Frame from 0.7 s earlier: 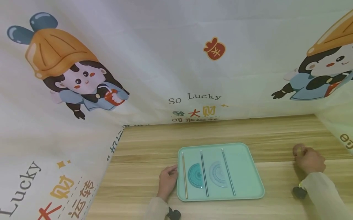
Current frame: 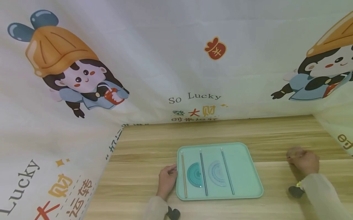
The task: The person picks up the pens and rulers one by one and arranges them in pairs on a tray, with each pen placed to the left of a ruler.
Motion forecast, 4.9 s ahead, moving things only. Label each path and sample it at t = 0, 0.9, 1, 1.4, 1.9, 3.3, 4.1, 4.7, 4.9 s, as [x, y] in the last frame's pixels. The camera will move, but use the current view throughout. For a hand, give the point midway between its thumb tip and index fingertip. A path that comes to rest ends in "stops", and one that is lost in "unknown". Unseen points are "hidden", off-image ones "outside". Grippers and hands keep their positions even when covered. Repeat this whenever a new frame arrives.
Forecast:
translucent purple-pink protractor: [295, 155] [284, 157] [283, 157] [279, 157] [274, 157] [246, 166] [239, 168] stops

